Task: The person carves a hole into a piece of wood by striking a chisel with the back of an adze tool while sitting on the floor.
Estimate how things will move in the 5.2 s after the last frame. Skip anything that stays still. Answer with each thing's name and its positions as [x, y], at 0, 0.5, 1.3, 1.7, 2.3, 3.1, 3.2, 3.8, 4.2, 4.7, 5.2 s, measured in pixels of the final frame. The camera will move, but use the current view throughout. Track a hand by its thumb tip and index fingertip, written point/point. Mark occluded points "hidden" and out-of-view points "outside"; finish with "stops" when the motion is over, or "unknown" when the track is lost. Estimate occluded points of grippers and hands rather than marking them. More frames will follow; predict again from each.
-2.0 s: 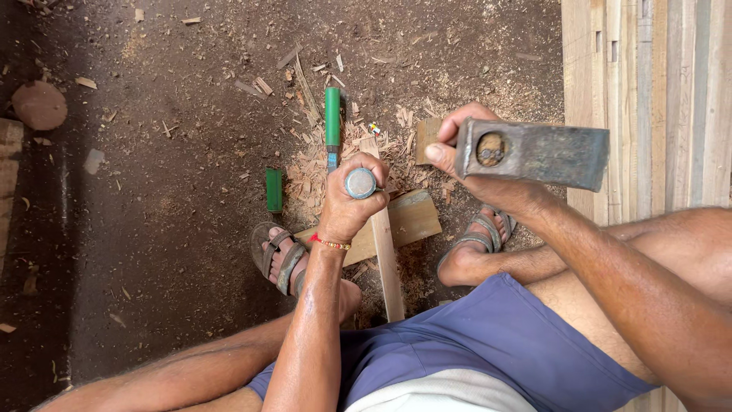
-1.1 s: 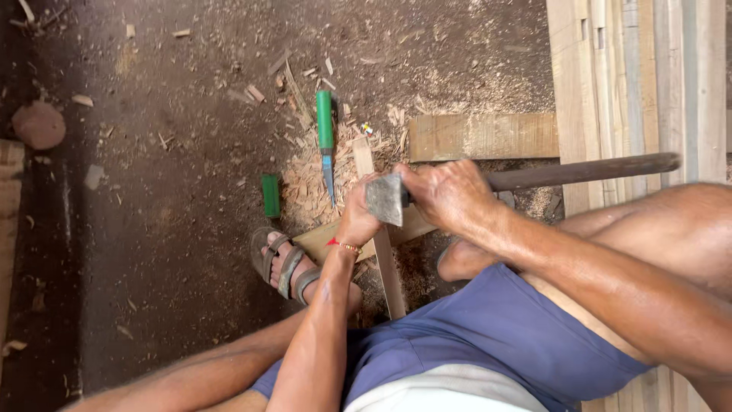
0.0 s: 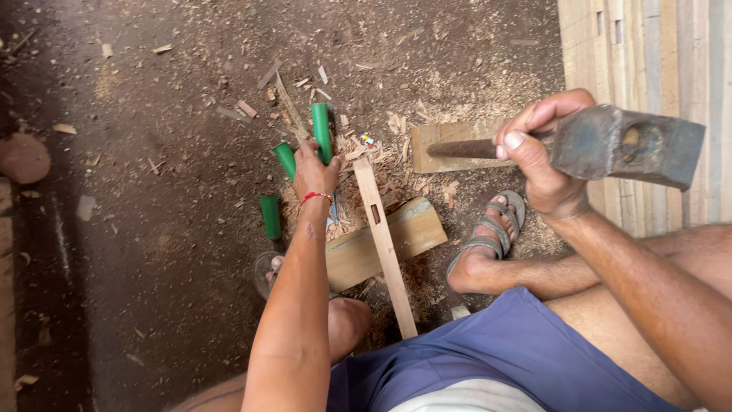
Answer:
adze with wooden handle: [595, 144] [595, 136] [589, 130] [610, 169] [476, 256] [649, 176] [636, 168] [470, 273] [501, 266] [615, 126] [552, 150]
narrow-blade chisel with green handle: [326, 154] [317, 148] [349, 284] [384, 279] [348, 296] [287, 326] [294, 312] [349, 307] [383, 304] outside [321, 386]
left hand: [335, 161]/[312, 145] [333, 142]/[314, 129] [374, 213]/[358, 208] [408, 241]/[404, 223] [415, 249]/[407, 204] [351, 241]/[331, 241] [358, 239]/[338, 239] [410, 248]/[398, 236] [397, 241]/[394, 221] [339, 248]/[295, 237] [352, 264]/[332, 257]
right hand: [513, 131]/[539, 122] [518, 124]/[539, 117] [505, 124]/[520, 118] [474, 183]/[491, 187] [425, 253]/[429, 234] [545, 193]/[570, 182] [533, 188]/[557, 178] [425, 301]/[417, 253] [458, 263]/[443, 240] [500, 192]/[513, 160] [478, 205]/[484, 169]

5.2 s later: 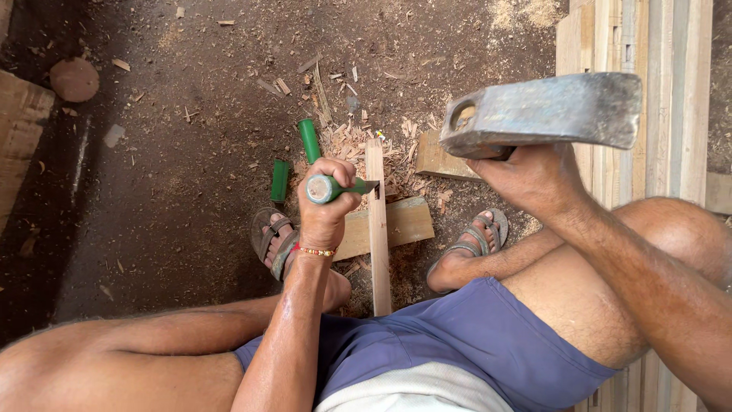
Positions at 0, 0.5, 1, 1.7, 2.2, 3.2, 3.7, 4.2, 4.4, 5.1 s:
adze with wooden handle: [532, 117] [462, 182] [480, 189] [525, 117] [494, 186] [493, 186] [497, 167] [500, 195] [500, 189] [562, 211]
narrow-blade chisel with green handle: [340, 188] [357, 183] [372, 178] [351, 180] [398, 183] [382, 172] [374, 166] [389, 177] [388, 179] [386, 187]
left hand: [357, 200]/[343, 185] [393, 191]/[384, 180] [391, 189]/[391, 176] [368, 189]/[356, 174] [430, 199]/[422, 181] [431, 183]/[421, 165] [391, 182]/[382, 161] [416, 202]/[418, 174] [427, 200]/[417, 181] [403, 199]/[402, 186]
right hand: [470, 159]/[480, 131] [403, 192]/[389, 162] [435, 184]/[432, 174] [467, 162]/[475, 136] [442, 188]/[459, 174] [437, 173]/[459, 164] [438, 154]/[462, 144] [434, 175]/[460, 161] [432, 190]/[454, 180] [460, 183]/[489, 171]

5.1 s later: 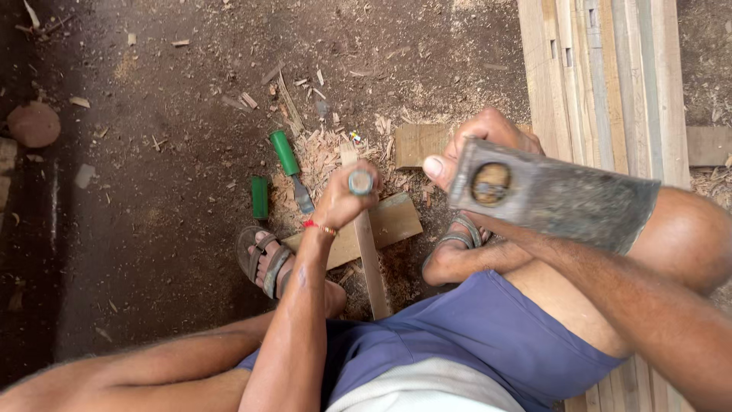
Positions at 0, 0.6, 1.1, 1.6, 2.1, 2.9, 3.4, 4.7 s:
adze with wooden handle: [532, 192] [524, 131] [500, 108] [501, 111] [508, 108] [486, 138] [490, 148] [425, 181]
wide-blade chisel with green handle: [292, 171] [292, 171] [285, 164] [261, 154] [304, 183] [331, 148] [336, 178] hidden
narrow-blade chisel with green handle: [360, 184] [299, 124] [284, 139] stops
left hand: [381, 193]/[379, 180] [291, 88]/[271, 86] [294, 159]/[266, 149] [287, 151]/[265, 147] [342, 188]/[327, 168] [355, 175]/[339, 145] [373, 183]/[356, 178] [379, 190]/[373, 178]
right hand: [428, 175]/[455, 159] [451, 118]/[472, 113] [455, 106]/[477, 104] [463, 108]/[486, 105] [438, 109]/[450, 101] [407, 138]/[421, 132] [403, 145]/[419, 138] [405, 223]/[371, 170]

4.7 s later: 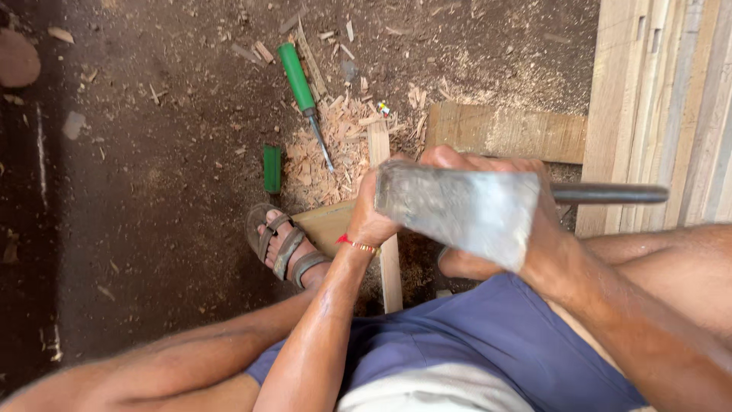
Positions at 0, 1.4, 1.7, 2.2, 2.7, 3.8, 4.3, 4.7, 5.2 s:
adze with wooden handle: [486, 204] [480, 195] [486, 189] [488, 193] [477, 191] [490, 178] [577, 168] [602, 145] [502, 213]
wide-blade chisel with green handle: hidden hidden hidden [383, 177] hidden [399, 190] [346, 164] [364, 182] [395, 189]
left hand: [418, 191]/[413, 177] [414, 187]/[410, 170] [414, 184]/[411, 160] [419, 189]/[412, 157] [418, 182]/[415, 167] [423, 195]/[421, 165] [384, 165]/[360, 150] [388, 197]/[383, 180] [417, 200]/[415, 183]
right hand: [453, 244]/[425, 182] [432, 214]/[426, 178] [427, 192]/[431, 176] [441, 190]/[441, 175] [424, 182]/[429, 170] [447, 187]/[445, 153] [469, 155]/[493, 131] [488, 156]/[504, 137] [455, 214]/[462, 179]

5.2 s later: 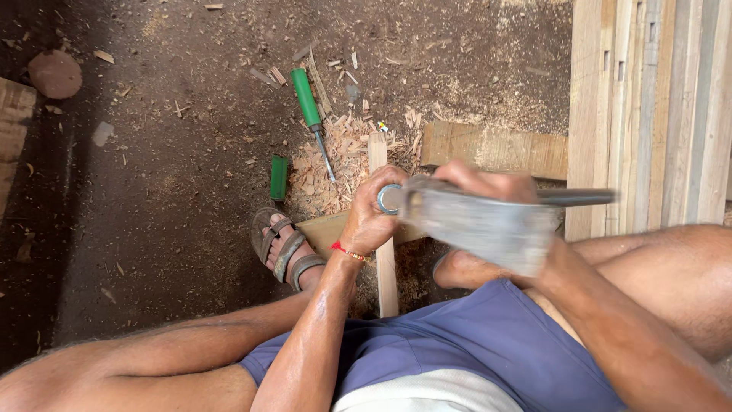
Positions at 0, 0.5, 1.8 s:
adze with wooden handle: [486, 217] [579, 166] [506, 181]
wide-blade chisel with green handle: [389, 200] [395, 137] [407, 177]
left hand: [410, 211]/[407, 194] [424, 154]/[407, 116] [416, 202]/[435, 164]
right hand: [443, 220]/[448, 187] [478, 161]/[492, 150] [454, 180]/[455, 168]

